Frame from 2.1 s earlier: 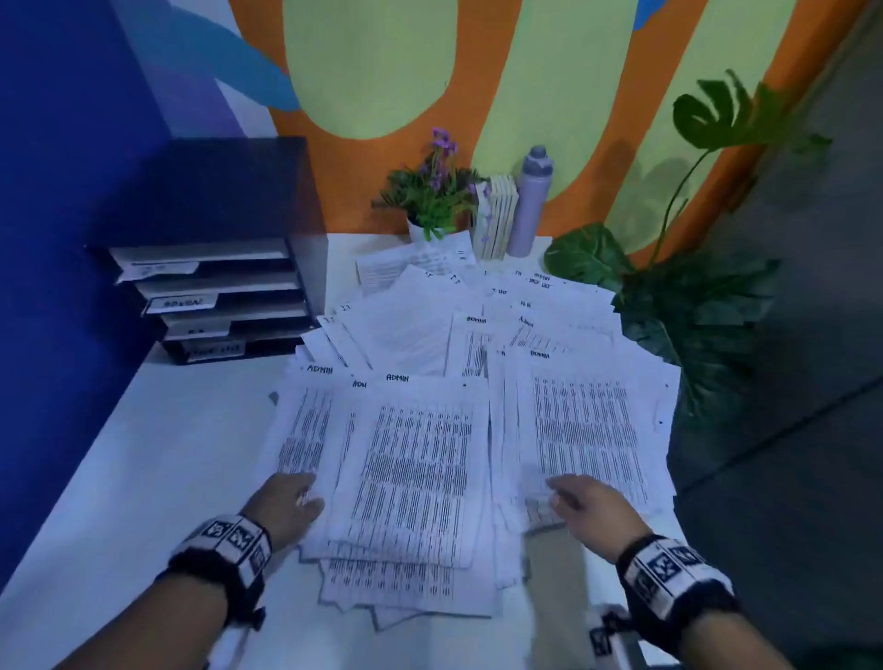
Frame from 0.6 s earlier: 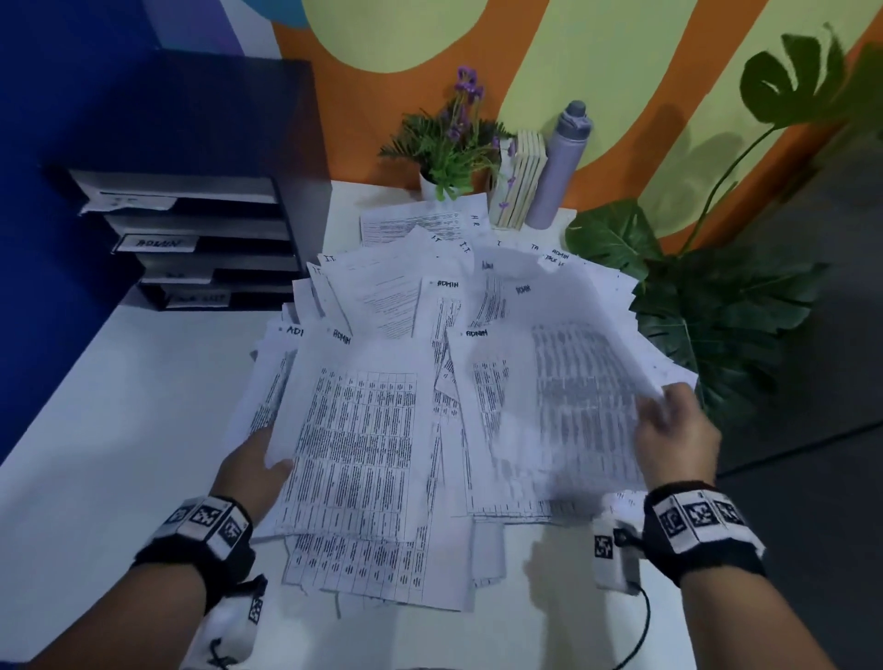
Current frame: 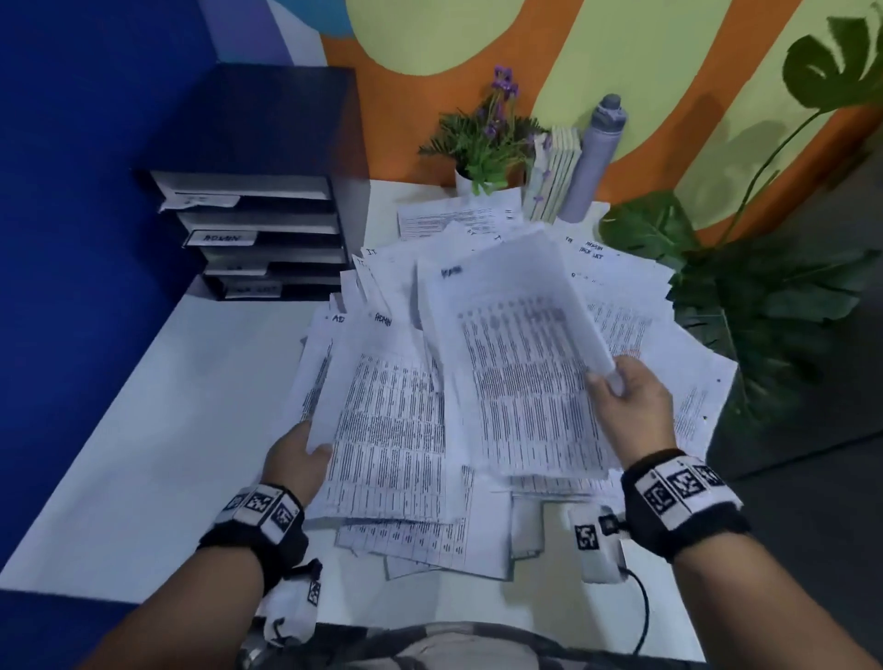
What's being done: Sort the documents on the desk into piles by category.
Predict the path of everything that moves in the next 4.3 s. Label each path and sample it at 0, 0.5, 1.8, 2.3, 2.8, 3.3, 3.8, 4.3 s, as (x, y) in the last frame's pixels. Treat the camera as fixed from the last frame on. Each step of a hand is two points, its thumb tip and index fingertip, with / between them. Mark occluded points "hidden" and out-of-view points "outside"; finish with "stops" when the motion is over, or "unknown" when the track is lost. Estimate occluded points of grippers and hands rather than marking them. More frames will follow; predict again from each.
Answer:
stack of ADMIN documents: (386, 421) (357, 412) (439, 399) (420, 415) (416, 425) (391, 426) (410, 430) (404, 409)
ADMIN table sheets: (524, 362) (481, 405) hidden hidden hidden hidden hidden hidden
second bunch of ADMIN sheets: (525, 291) (525, 291) (525, 291) (483, 280) (506, 298) (512, 327) hidden hidden
left hand: (323, 440)/(326, 428) (311, 423)/(307, 431) (393, 418)/(380, 403) (358, 443)/(346, 460) (352, 449)/(327, 412) (363, 450)/(354, 436) (350, 452)/(339, 429) (357, 447)/(355, 431)
right hand: (592, 371)/(597, 385) (539, 396)/(550, 397) (491, 376)/(493, 361) (532, 349)/(537, 348) (557, 329)/(556, 334) (573, 358)/(573, 354) (574, 421)/(589, 405) (556, 424)/(573, 407)

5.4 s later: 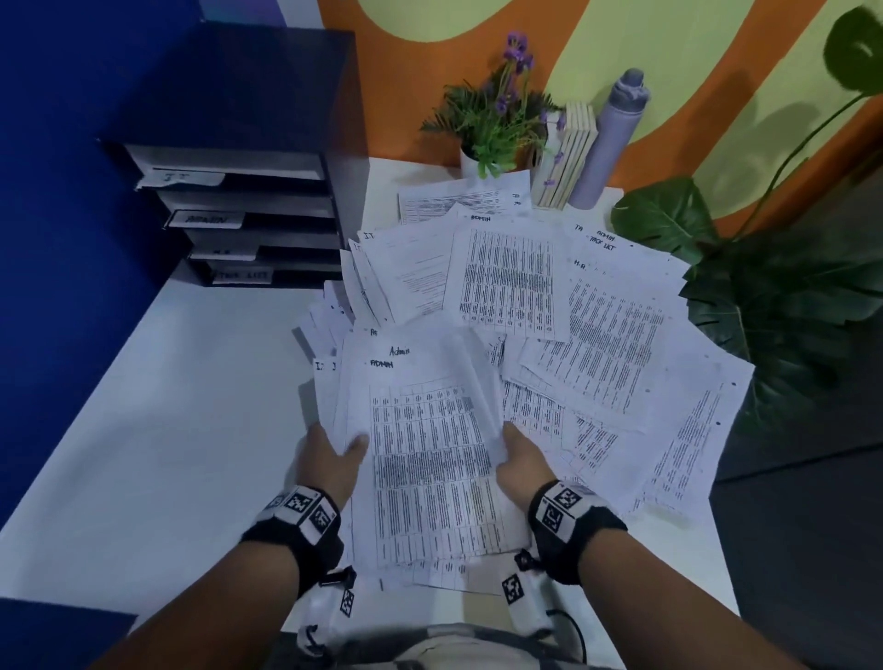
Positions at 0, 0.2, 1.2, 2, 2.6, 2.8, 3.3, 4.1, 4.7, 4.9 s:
stack of ADMIN documents: (425, 453) (414, 453) (475, 387) (488, 391) (396, 386) (289, 407) (182, 430) (164, 432) stops
spread of loose mixed documents: (579, 359) (579, 359) (579, 359) (579, 359) (579, 359) (579, 359) (579, 359) (543, 355) (531, 392) (511, 427)
left hand: (360, 430)/(330, 427) (342, 442)/(328, 407) (399, 386)/(389, 341) (426, 379)/(419, 357) (309, 409)/(304, 393) (196, 419)/(195, 394) (106, 436)/(76, 404) (375, 365)/(317, 337) (371, 449)/(330, 388) (358, 481)/(316, 414)
right hand: (503, 459)/(492, 441) (491, 456)/(491, 419) (564, 394)/(576, 338) (554, 409)/(568, 370) (444, 389)/(458, 340) (374, 395)/(375, 359) (389, 413)/(387, 401) (563, 385)/(575, 344) (554, 444)/(545, 402) (548, 478)/(543, 430)

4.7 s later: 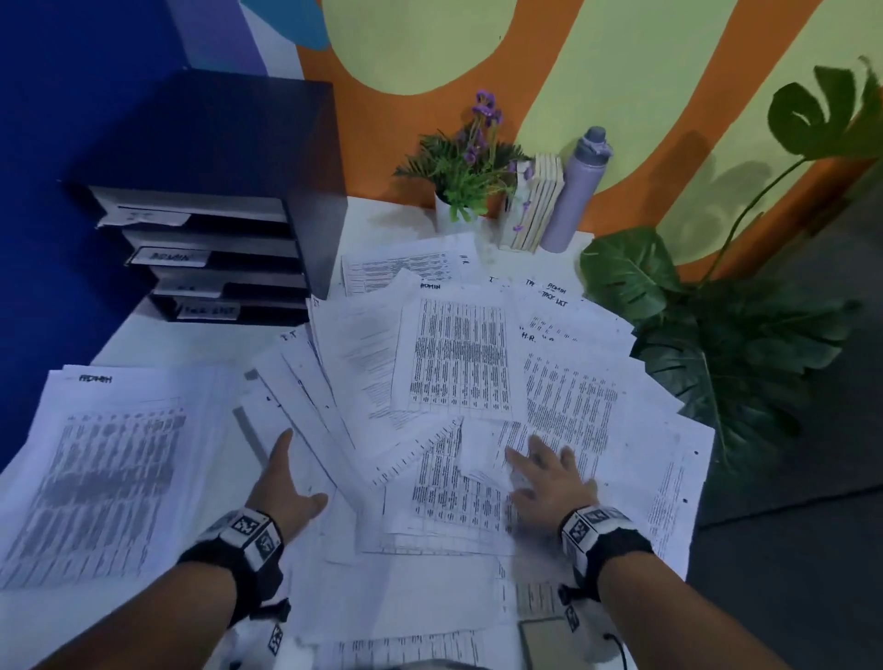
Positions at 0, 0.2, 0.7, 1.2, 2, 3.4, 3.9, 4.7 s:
single ADMIN table sheet: (459, 352) (459, 352) (459, 352) (438, 387) (517, 464) hidden hidden hidden
stack of IT text documents: (362, 370) (362, 370) (362, 370) (339, 411) (381, 439) (426, 479) (418, 421) (408, 346)
spread of loose mixed documents: (483, 442) (462, 479) (471, 423) stops
left hand: (325, 496)/(287, 430) (308, 531)/(270, 457) (284, 490)/(262, 489) (320, 449)/(288, 425) (318, 480)/(316, 449) (379, 465)/(374, 442) (358, 429)/(339, 420) (301, 396)/(299, 378)
right hand: (514, 493)/(507, 447) (505, 530)/(504, 478) (508, 443)/(523, 420) (496, 429)/(497, 410) (558, 489)/(595, 479) (473, 496)/(499, 467) (485, 444)/(498, 433) (448, 407)/(474, 376)

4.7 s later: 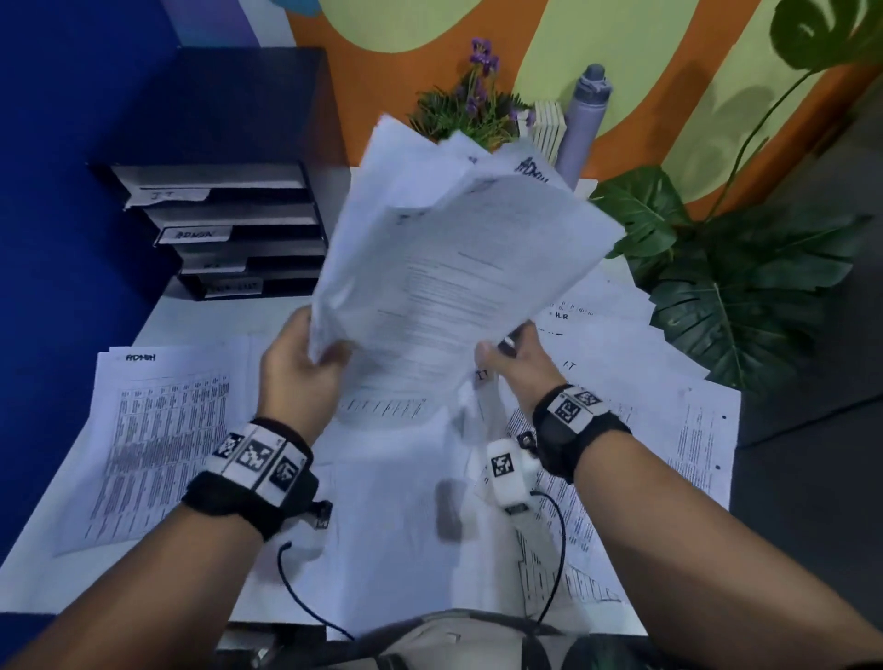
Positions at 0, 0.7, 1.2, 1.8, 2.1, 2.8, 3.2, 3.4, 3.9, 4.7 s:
stack of IT text documents: (441, 283) (364, 246) (369, 438) (370, 442) (333, 410) (325, 407) (387, 438) (369, 352) (390, 346) (354, 356)
left hand: (347, 339)/(345, 319) (305, 317)/(301, 300) (335, 468)/(313, 447) (321, 420)/(298, 415) (278, 441)/(266, 429) (269, 430)/(265, 413) (325, 428)/(306, 430) (310, 391)/(293, 367) (329, 389)/(306, 365) (339, 379)/(327, 367)
right hand: (480, 345)/(500, 316) (479, 339)/(527, 280) (543, 318)/(541, 325) (447, 398)/(437, 399) (451, 431)/(446, 403) (449, 423)/(447, 426) (432, 423)/(440, 397) (431, 374)/(429, 350) (449, 379)/(467, 318) (398, 323)/(357, 245)

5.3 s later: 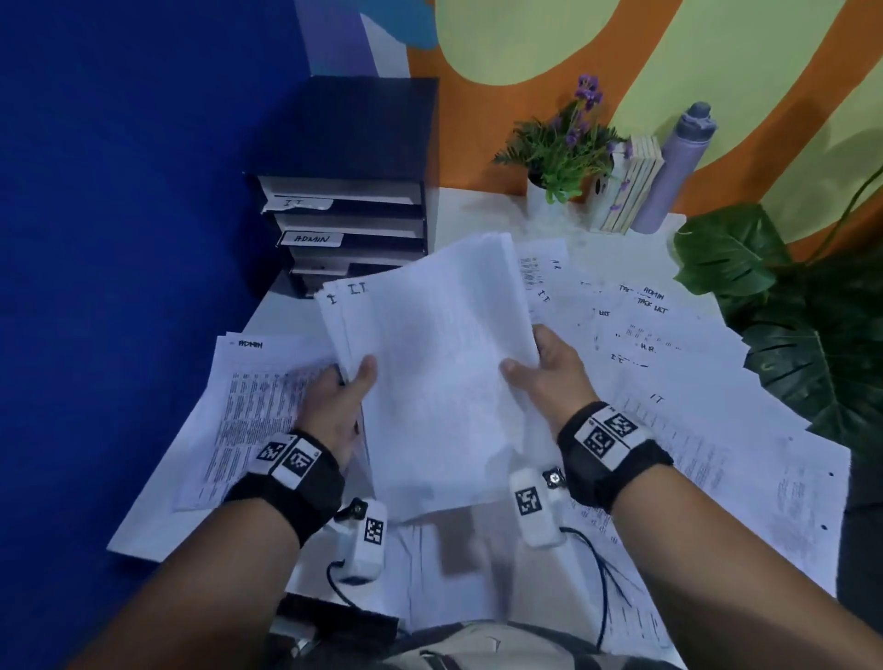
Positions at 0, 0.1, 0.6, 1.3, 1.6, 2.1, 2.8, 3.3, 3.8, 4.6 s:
stack of IT text documents: (435, 376) (451, 351) (306, 356) (281, 407) stops
stack of IT table documents: (683, 456) (683, 456) (683, 456) (664, 460) (655, 482) (634, 430) (518, 474) (641, 331) (551, 415) (558, 462)
left hand: (376, 354)/(377, 359) (372, 376)/(365, 384) (267, 426)/(258, 408) (364, 436)/(351, 406) (447, 466)/(419, 447) (436, 450)/(435, 432) (407, 434)/(393, 432) (288, 301)/(297, 290) (418, 384)/(415, 382) (428, 371)/(385, 362)
right hand: (506, 363)/(505, 338) (511, 353)/(511, 333) (429, 376)/(429, 359) (615, 436)/(610, 420) (723, 502)/(764, 486) (701, 434)/(702, 438) (561, 455)/(559, 444) (692, 338)/(692, 334) (611, 397)/(611, 409) (629, 458)/(632, 445)

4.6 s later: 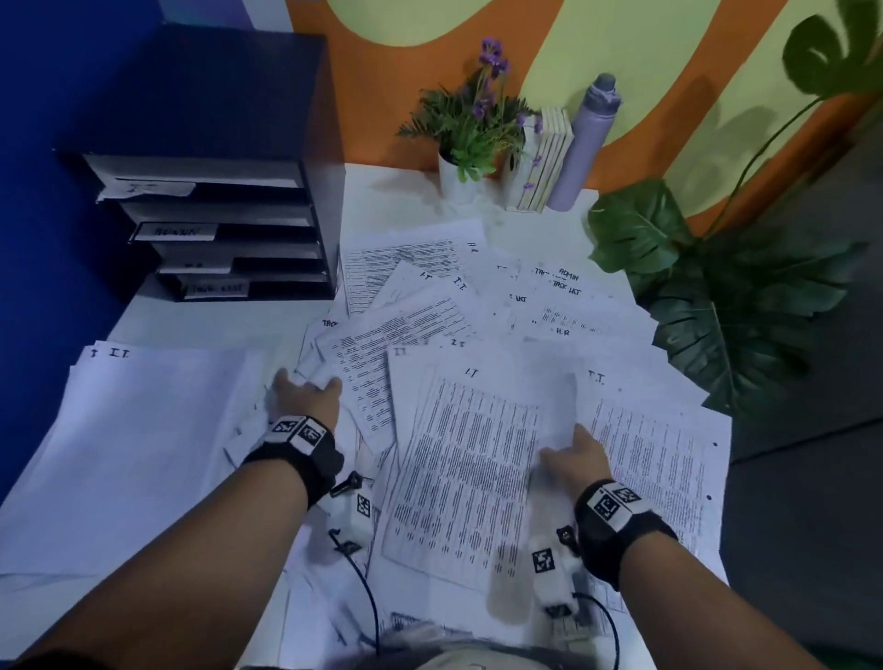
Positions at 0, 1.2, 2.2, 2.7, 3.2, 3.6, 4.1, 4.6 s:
stack of IT table documents: (472, 472) (364, 489) (299, 345) (465, 473) (464, 486) (470, 486) (474, 347) (437, 356)
left hand: (333, 379)/(284, 373) (328, 459)/(318, 445) (237, 352)/(236, 325) (406, 459)/(407, 431) (417, 469)/(407, 458) (419, 457)/(384, 405) (375, 369)/(344, 308) (332, 362)/(336, 360)
right hand: (548, 451)/(551, 436) (454, 442)/(445, 413) (523, 457)/(515, 431) (591, 443)/(581, 440) (529, 437)/(538, 434) (526, 437)/(527, 412) (566, 330)/(561, 316) (525, 339)/(529, 338)

